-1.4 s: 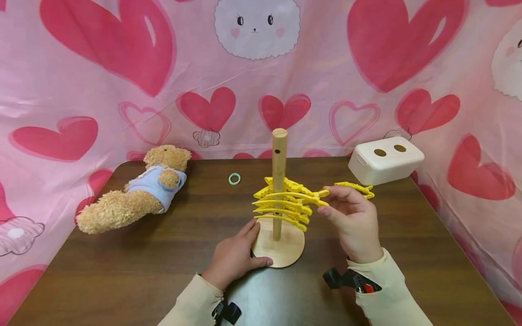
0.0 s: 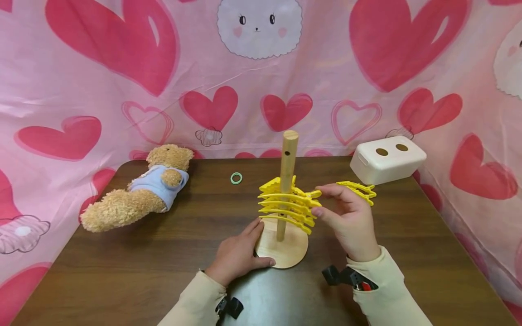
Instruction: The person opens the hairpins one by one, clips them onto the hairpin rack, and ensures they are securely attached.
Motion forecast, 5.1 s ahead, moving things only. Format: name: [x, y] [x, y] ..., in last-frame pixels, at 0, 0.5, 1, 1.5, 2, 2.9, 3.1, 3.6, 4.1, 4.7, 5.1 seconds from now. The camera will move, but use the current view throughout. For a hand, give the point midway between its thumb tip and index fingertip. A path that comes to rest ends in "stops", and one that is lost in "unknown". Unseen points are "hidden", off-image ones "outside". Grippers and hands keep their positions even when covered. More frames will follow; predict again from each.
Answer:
yellow hair clip: [357, 191] [357, 191] [357, 191] [357, 191] [357, 191] [354, 192] [353, 192] [353, 192] [356, 187] [351, 177] [344, 177]
right hand: [314, 199] [321, 198] [357, 183] [367, 182] [372, 187] [377, 193] [375, 197] [370, 204] [370, 191] [368, 182] [368, 182]

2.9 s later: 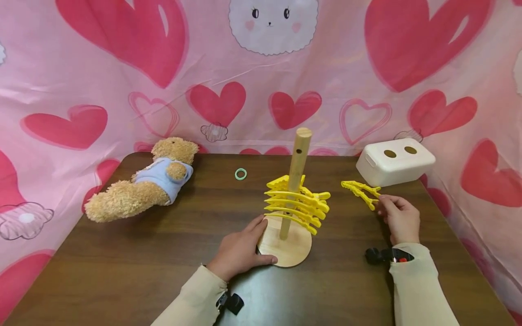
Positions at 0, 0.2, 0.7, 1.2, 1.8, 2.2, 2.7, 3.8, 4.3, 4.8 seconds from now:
yellow hair clip: [361, 194] [361, 194] [360, 194] [363, 189] [359, 178] [353, 178] [348, 184] [316, 185] [305, 184] [302, 184]
right hand: [383, 196] [381, 199] [376, 206] [376, 193] [376, 184] [377, 184] [377, 193] [347, 196] [338, 193] [332, 191]

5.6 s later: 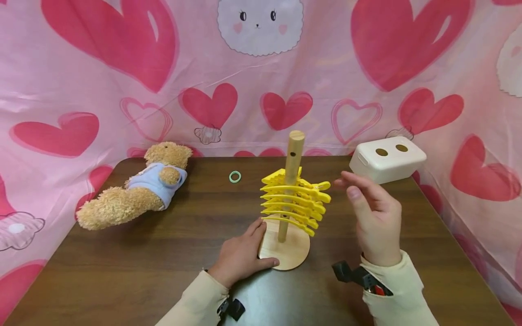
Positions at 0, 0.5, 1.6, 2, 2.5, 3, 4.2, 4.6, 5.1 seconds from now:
yellow hair clip: [359, 186] [359, 186] [356, 185] [355, 185] [354, 188] [352, 190] [359, 169] [357, 172] [341, 192]
right hand: [348, 180] [360, 179] [372, 182] [373, 187] [373, 194] [367, 201] [375, 177] [377, 181] [362, 200]

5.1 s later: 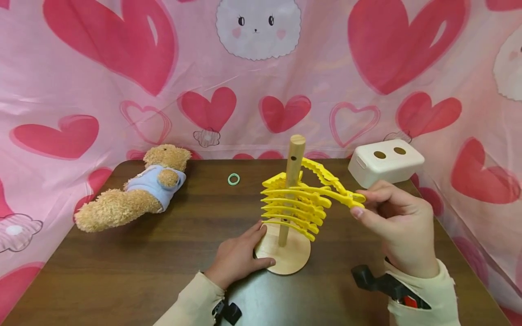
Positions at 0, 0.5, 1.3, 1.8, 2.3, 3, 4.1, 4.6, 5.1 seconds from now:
wooden rack with round base: [287, 211] [288, 212] [288, 212] [289, 212] [289, 211] [289, 211] [273, 196] stops
yellow hair clip: [330, 186] [320, 186] [312, 182] [309, 180] [304, 181] [305, 180] [281, 161] stops
yellow hair clip: [291, 225] [291, 225] [291, 225] [291, 225] [291, 225] [291, 225] [291, 225] [291, 225] [276, 207]
left hand: [271, 245] [275, 247] [275, 248] [275, 248] [275, 249] [275, 247] [263, 232] stops
right hand: [359, 201] [350, 202] [347, 187] [340, 185] [335, 183] [331, 180] [304, 193] [294, 210] [290, 216]

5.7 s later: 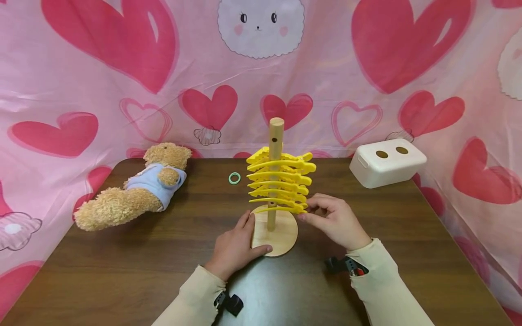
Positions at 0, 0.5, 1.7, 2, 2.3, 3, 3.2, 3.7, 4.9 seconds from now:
yellow hair clip: [283, 206] [288, 206] [317, 198] [324, 195] [332, 196] [344, 197] [344, 197] [342, 196] [339, 196]
right hand: [299, 214] [306, 214] [330, 205] [338, 204] [347, 203] [359, 206] [359, 205] [352, 199] [302, 207]

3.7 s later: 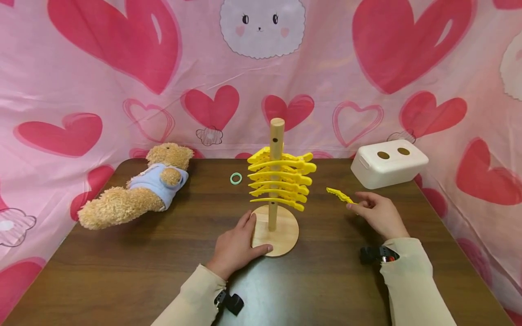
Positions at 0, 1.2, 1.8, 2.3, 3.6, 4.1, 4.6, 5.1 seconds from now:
yellow hair clip: [280, 200] [280, 200] [280, 201] [284, 201] [310, 198] [319, 202] [327, 208] [334, 205]
right hand: [354, 199] [302, 207] [297, 206] [302, 206] [326, 212] [329, 214] [338, 224] [341, 224]

